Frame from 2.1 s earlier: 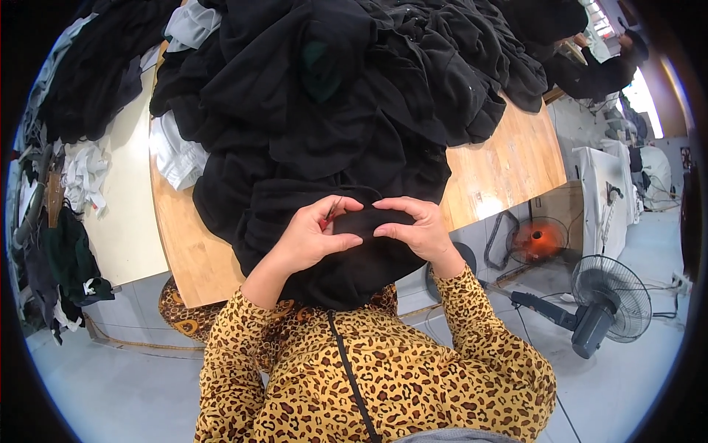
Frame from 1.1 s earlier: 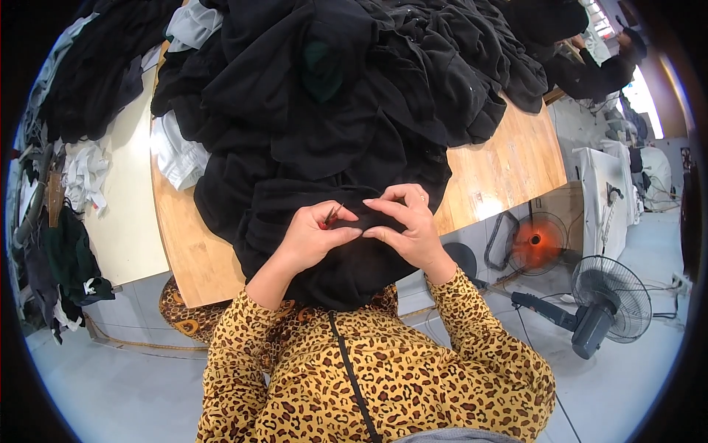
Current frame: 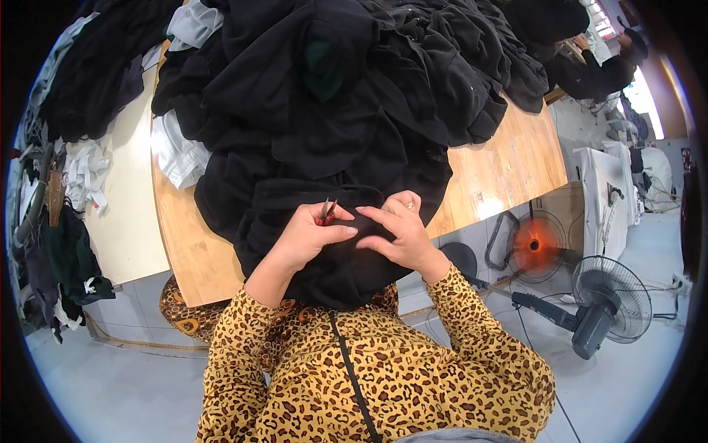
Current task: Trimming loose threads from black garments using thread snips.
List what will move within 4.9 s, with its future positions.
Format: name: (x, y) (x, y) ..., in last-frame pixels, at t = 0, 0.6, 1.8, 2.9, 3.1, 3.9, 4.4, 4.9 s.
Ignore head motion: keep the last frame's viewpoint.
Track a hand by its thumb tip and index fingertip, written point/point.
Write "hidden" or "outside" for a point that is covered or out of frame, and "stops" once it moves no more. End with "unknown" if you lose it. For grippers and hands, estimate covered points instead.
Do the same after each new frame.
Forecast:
metal thread snips with red grip: (326, 215) (330, 216) (317, 198) (322, 206) (314, 205) (328, 221) (337, 231) (345, 230)
left hand: (353, 231)/(351, 223) (357, 233)/(355, 224) (340, 198)/(341, 207) (348, 207)/(345, 216) (337, 203)/(337, 213) (351, 212)/(347, 214) (347, 241)/(335, 214) (354, 239)/(339, 221)

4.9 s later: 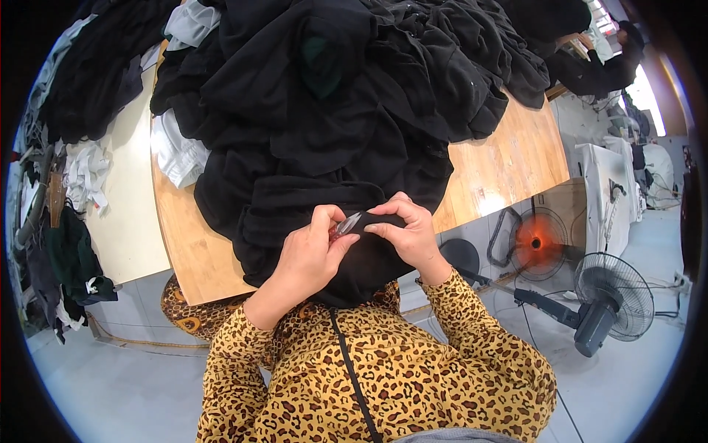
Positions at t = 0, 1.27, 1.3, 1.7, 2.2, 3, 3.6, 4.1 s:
metal thread snips with red grip: (344, 227) (350, 227) (350, 226) (328, 216) (316, 212) (317, 214) (319, 218) (306, 225)
left hand: (353, 236)/(338, 218) (358, 236)/(343, 220) (356, 234)/(341, 218) (350, 229)/(344, 206) (350, 224)/(343, 208) (344, 233)/(341, 214) (345, 240)/(345, 215) (337, 236)/(337, 213)
right hand: (371, 228)/(374, 214) (373, 230)/(375, 216) (372, 230)/(375, 216) (369, 232)/(371, 216) (376, 233)/(378, 212) (393, 210)/(383, 199) (452, 205)/(401, 186) (450, 210)/(406, 183)

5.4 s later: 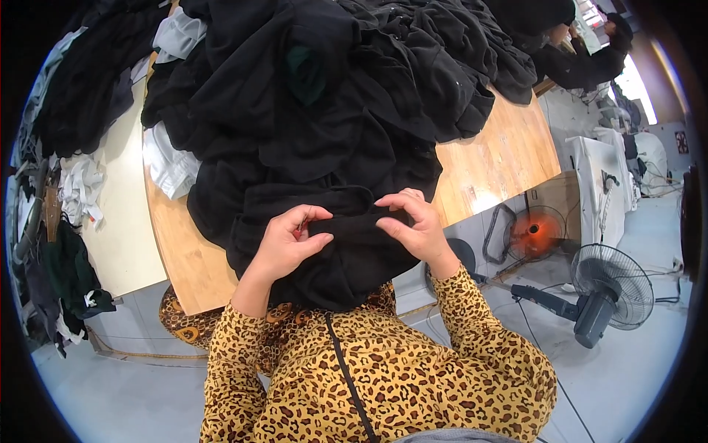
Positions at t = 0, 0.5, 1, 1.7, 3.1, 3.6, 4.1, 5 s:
black garment: (337, 247) (334, 249) (337, 251) (343, 263) (335, 251) (336, 246) (335, 245) (351, 246)
metal thread snips with red grip: (299, 231) (310, 219) (316, 233) (356, 241) (302, 231) (314, 266) (323, 266) (339, 265)
left hand: (330, 239)/(327, 218) (338, 225)/(336, 217) (345, 233)/(343, 226) (345, 238)/(342, 233) (334, 239)/(329, 225) (320, 234)/(319, 237) unknown
right hand: (382, 223)/(382, 203) (359, 235)/(365, 218) (360, 240)/(356, 228) (360, 242)/(354, 228) (368, 230)/(379, 220) (380, 222)/(389, 228) (377, 222)/(386, 229) (374, 223)/(374, 228)

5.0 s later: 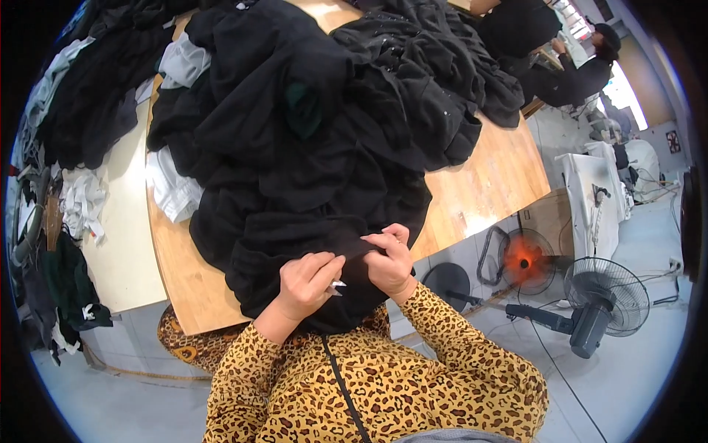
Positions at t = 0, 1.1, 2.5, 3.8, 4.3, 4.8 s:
black garment: (345, 270) (330, 286) (334, 275) (334, 286) (325, 272) (329, 274)
metal thread snips with red grip: (334, 288) hidden (320, 237) (349, 262) (308, 237) hidden
left hand: (335, 267)/(341, 257) (327, 249)/(326, 246) (345, 236)/(342, 232) (331, 254)/(329, 254) (331, 242)/(330, 242) (337, 240)/(335, 230)
right hand: (367, 248)/(367, 253) (333, 254)/(334, 249) (346, 247)/(351, 244) (347, 249)/(346, 245) stops

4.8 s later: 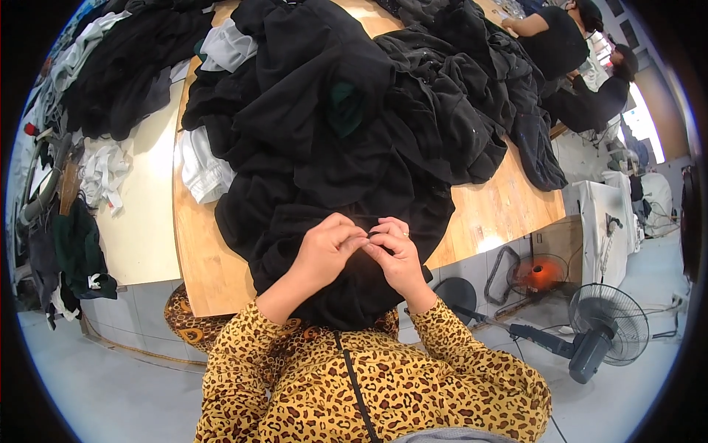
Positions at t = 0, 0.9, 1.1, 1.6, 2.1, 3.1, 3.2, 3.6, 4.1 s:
black garment: (350, 272) (342, 269) (342, 269) (342, 268) (343, 269) (357, 291) stops
metal thread snips with red grip: hidden hidden hidden hidden (312, 254) (348, 283) stops
left hand: (361, 240)/(360, 230) (332, 247)/(334, 237) (326, 246)/(335, 240) (326, 253)/(334, 247) (339, 250)/(332, 226) (367, 260)/(366, 268) stops
right hand: (365, 249)/(367, 244) (375, 250)/(375, 232) (370, 265)/(372, 236) (374, 263)/(376, 241) (377, 254)/(381, 242) stops

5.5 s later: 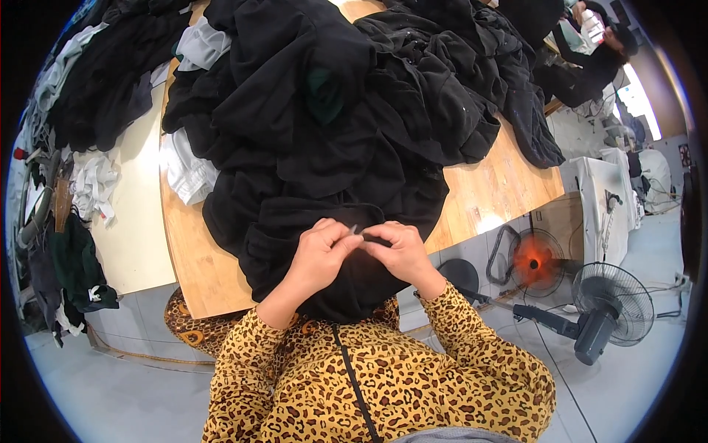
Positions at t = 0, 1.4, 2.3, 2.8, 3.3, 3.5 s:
metal thread snips with red grip: (352, 233) (342, 242) (347, 255) (347, 251) (352, 235) (349, 232)
left hand: (355, 238)/(347, 240) (349, 241)/(353, 233) (358, 244)/(357, 252) (360, 242)/(356, 251) (354, 243)/(348, 245) (354, 238)/(350, 242)
right hand: (363, 246)/(364, 235) (366, 240)/(362, 230) (367, 245)/(363, 231) (378, 233)/(364, 232) (375, 234)/(363, 236) (372, 237)/(360, 240)

